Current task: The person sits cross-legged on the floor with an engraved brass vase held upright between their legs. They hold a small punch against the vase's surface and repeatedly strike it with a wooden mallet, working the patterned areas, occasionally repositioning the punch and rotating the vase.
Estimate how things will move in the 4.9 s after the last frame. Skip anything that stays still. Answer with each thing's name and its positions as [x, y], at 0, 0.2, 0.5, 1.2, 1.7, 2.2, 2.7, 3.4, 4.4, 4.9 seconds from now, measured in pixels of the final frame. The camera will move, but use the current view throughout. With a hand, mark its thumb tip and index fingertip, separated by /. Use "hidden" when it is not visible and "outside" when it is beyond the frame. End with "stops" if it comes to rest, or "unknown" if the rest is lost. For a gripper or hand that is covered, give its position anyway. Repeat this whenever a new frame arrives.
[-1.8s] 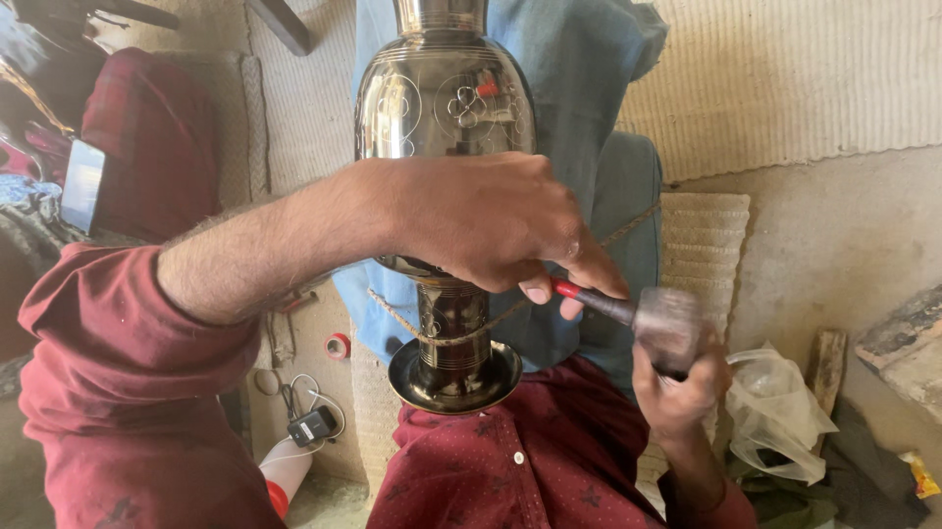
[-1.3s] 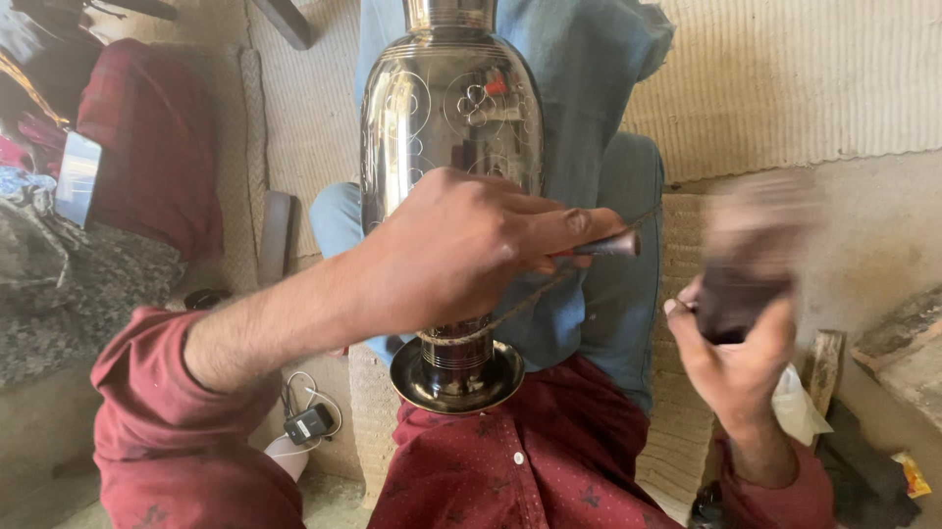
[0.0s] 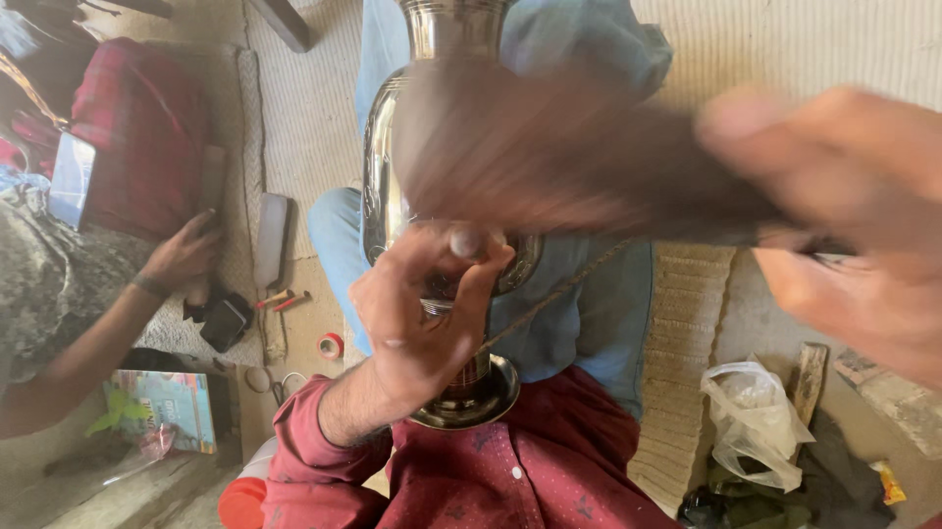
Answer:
small metal punch with red band: [467, 245] [494, 235] [513, 235] [572, 246] [584, 264] [585, 253] [591, 302] [573, 239] [460, 238] [479, 234]
dark wooden mallet block: [618, 165] [668, 139] [830, 100] [879, 233] [761, 271] [702, 294] [736, 354] [696, 236] [638, 152] [653, 120]
left hand: [493, 252]/[458, 244] [504, 249]/[480, 233] [518, 250]/[515, 198] [543, 265]/[587, 219] [557, 296]/[619, 236] [558, 295]/[633, 237] [554, 312]/[638, 299] [535, 258]/[585, 200] [490, 252]/[440, 225] [497, 251]/[462, 224]
right hand: [783, 236]/[691, 140] [793, 226]/[726, 118] [812, 221]/[829, 159] [762, 292]/[796, 283] [694, 316]/[761, 255] [645, 347]/[696, 302] [655, 351]/[766, 342] [711, 286]/[750, 232] [745, 196]/[713, 95] [802, 228]/[736, 120]

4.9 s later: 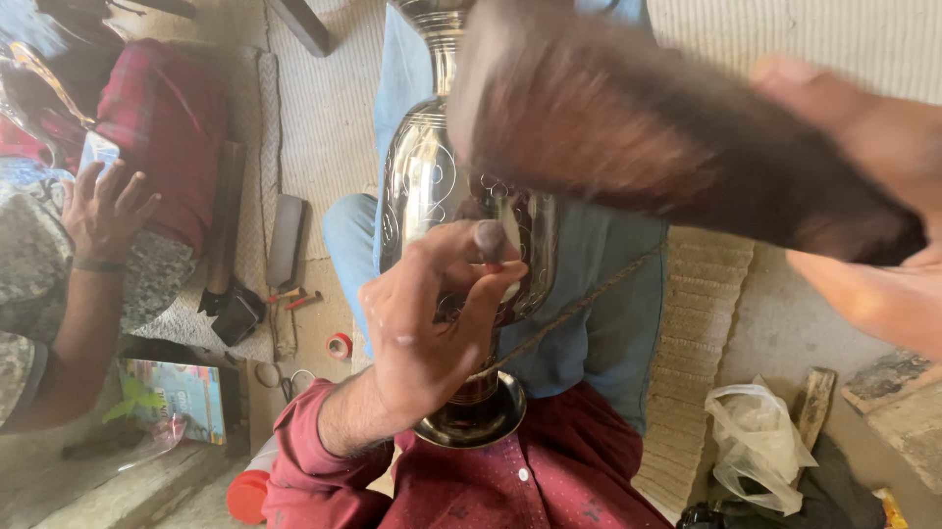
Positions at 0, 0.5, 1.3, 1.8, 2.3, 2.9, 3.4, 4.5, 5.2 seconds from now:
small metal punch with red band: [490, 250] [517, 244] [574, 268] [597, 311] [601, 310] [585, 244] [525, 234] [571, 389] [587, 251]
dark wooden mallet block: [670, 140] [676, 200] [808, 220] [806, 353] [724, 342] [904, 267] [733, 151] [837, 280] [928, 364]
left hand: [507, 266]/[474, 240] [522, 265]/[516, 207] [550, 298]/[600, 227] [568, 326]/[650, 314] [567, 321]/[640, 310] [549, 268]/[602, 201] [533, 263]/[509, 220] [595, 402]/[631, 424] [561, 260]/[606, 235]
right hand: [815, 254]/[754, 145] [768, 244]/[734, 131] [729, 308]/[766, 249] [699, 345]/[802, 325] [683, 346]/[754, 322] [787, 276]/[829, 274] [797, 224]/[796, 115] [687, 291]/[740, 253] [758, 363]/[868, 315]

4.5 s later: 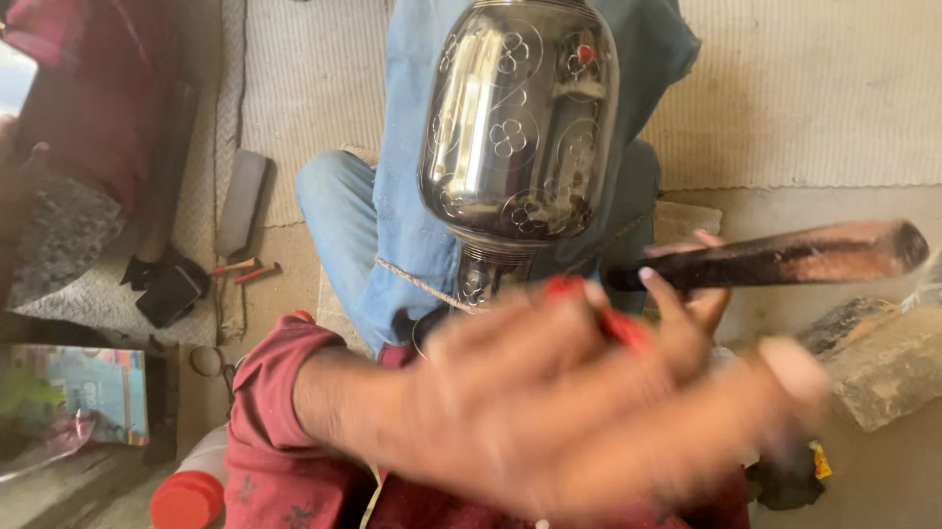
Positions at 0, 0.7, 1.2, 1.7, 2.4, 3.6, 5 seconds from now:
small metal punch with red band: [606, 319] [603, 197] [631, 214] [635, 205] [609, 243] [529, 195] [622, 248]
dark wooden mallet block: [773, 260] [860, 318] [887, 383] [806, 220] [901, 261] [749, 215] [757, 267]
left hand: [627, 333]/[678, 340] [569, 214]/[633, 172] [590, 216]/[673, 194] [566, 203]/[649, 181] [541, 220]/[614, 209] [539, 204]/[525, 168] [555, 239]/[629, 225]
right hand: [646, 274]/[693, 237] [720, 328]/[811, 280] [793, 338]/[857, 342] [801, 284]/[902, 247] [812, 303]/[849, 284] [821, 280]/[884, 264] [767, 310]/[812, 298]

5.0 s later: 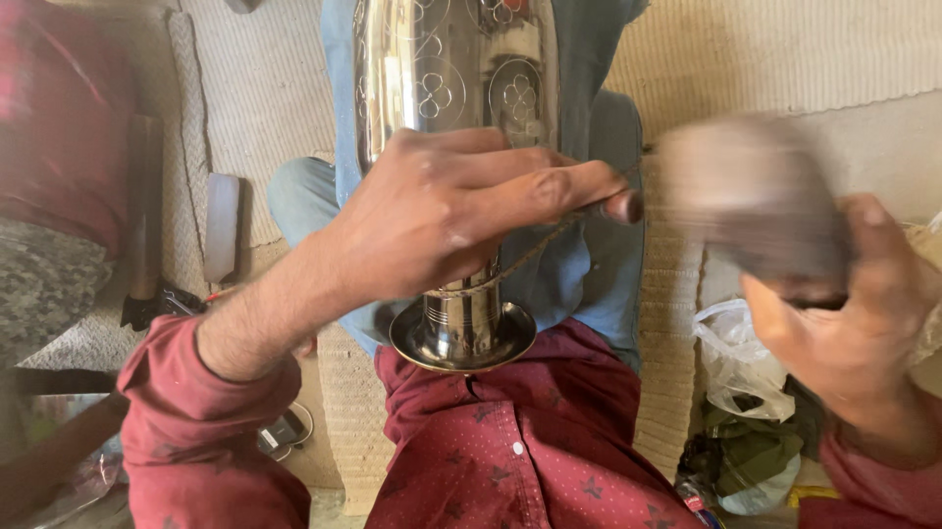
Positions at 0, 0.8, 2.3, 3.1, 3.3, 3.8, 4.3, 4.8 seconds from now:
small metal punch with red band: [603, 207] [607, 238] [603, 233] [603, 188] [595, 182] [532, 179] [434, 209] [491, 190]
dark wooden mallet block: [762, 209] [803, 305] [747, 273] [853, 238] [852, 138] [674, 150] [670, 150] [692, 154]
left hand: [534, 211]/[604, 180] [564, 253]/[674, 229] [566, 257]/[664, 226] [545, 213]/[625, 144] [529, 203]/[602, 147] [502, 193]/[526, 146] [481, 196]/[437, 185] [492, 199]/[487, 158]
right hand: [782, 253]/[825, 231] [682, 295]/[818, 286] [672, 289]/[756, 270] [754, 235]/[856, 180] [748, 222]/[806, 155] [793, 208]/[782, 141] [805, 211]/[762, 127] [809, 234]/[784, 155]

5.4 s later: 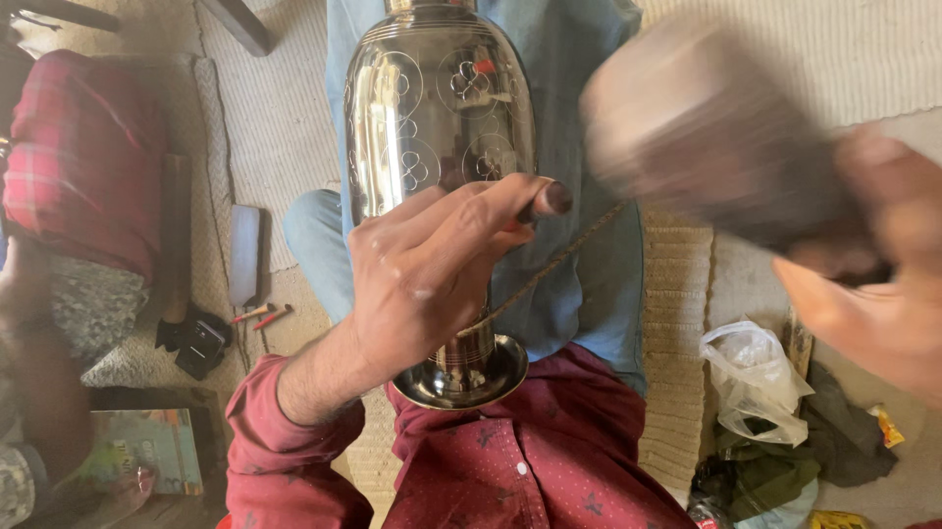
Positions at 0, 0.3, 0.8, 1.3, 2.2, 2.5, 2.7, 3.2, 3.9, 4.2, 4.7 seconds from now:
small metal punch with red band: [540, 204] [571, 224] [578, 210] [595, 272] [548, 192] [526, 198] [508, 199] [459, 235] [441, 207] [433, 194] [420, 173]
dark wooden mallet block: [736, 154] [695, 218] [704, 262] [789, 349] [748, 158] [765, 116] [724, 109] [661, 186] [638, 235] [614, 275] [725, 225]
left hand: [510, 228]/[528, 186] [515, 240]/[566, 194] [551, 239]/[621, 174] [556, 289]/[655, 274] [525, 217]/[568, 137] [505, 223]/[522, 154] [501, 221]/[505, 164] [475, 227]/[465, 195] [470, 267]/[443, 231] [476, 274]/[473, 256] [446, 202]/[404, 152]
right hand: [796, 250]/[792, 177] [744, 272]/[771, 216] [646, 304]/[700, 258] [682, 320]/[817, 318] [767, 250]/[794, 187] [800, 218]/[815, 188] [802, 203]/[796, 89] [832, 218]/[769, 132] [819, 272]/[690, 229] [786, 281]/[642, 233] [608, 274]/[678, 213]

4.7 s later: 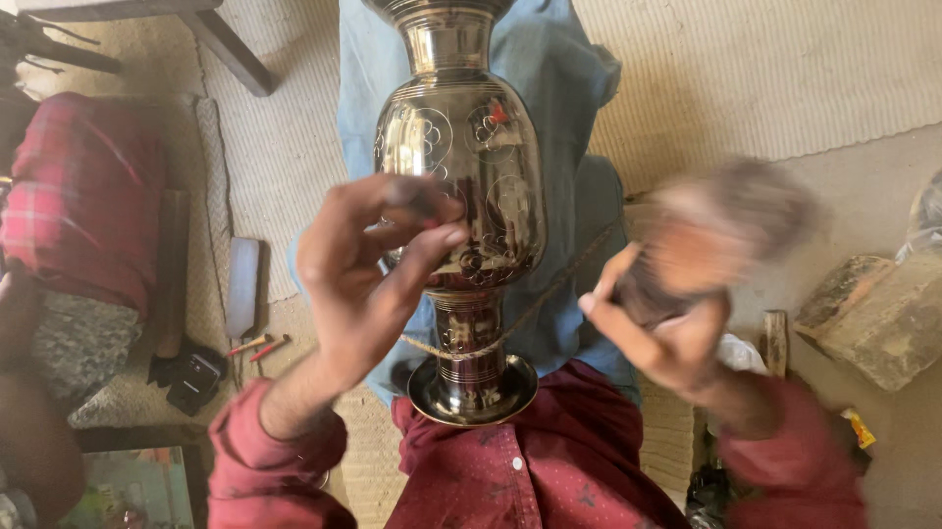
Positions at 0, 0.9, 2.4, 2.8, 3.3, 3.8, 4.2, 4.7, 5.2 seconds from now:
small metal punch with red band: [427, 206] [584, 255] [601, 308] [591, 287] [593, 285] [562, 219] [510, 213] [481, 235] [529, 222]
dark wooden mallet block: [704, 247] [802, 391] [703, 350] [718, 331] [776, 340] [782, 199] [817, 125] [655, 178] hidden
left hand: [450, 231]/[413, 188] [561, 284]/[635, 236] [567, 321]/[645, 318] [558, 308]/[643, 280] [562, 305]/[648, 276] [540, 253]/[591, 177] [510, 243]/[511, 170] [500, 248]/[465, 199] [526, 250]/[530, 180]
right hand: [599, 294]/[662, 237] [716, 365]/[869, 367] [642, 350]/[717, 341] [649, 338]/[719, 332] [662, 340]/[741, 319] [701, 288]/[794, 205] [741, 243]/[759, 176] [801, 194]/[706, 132] [838, 200]/[858, 198]

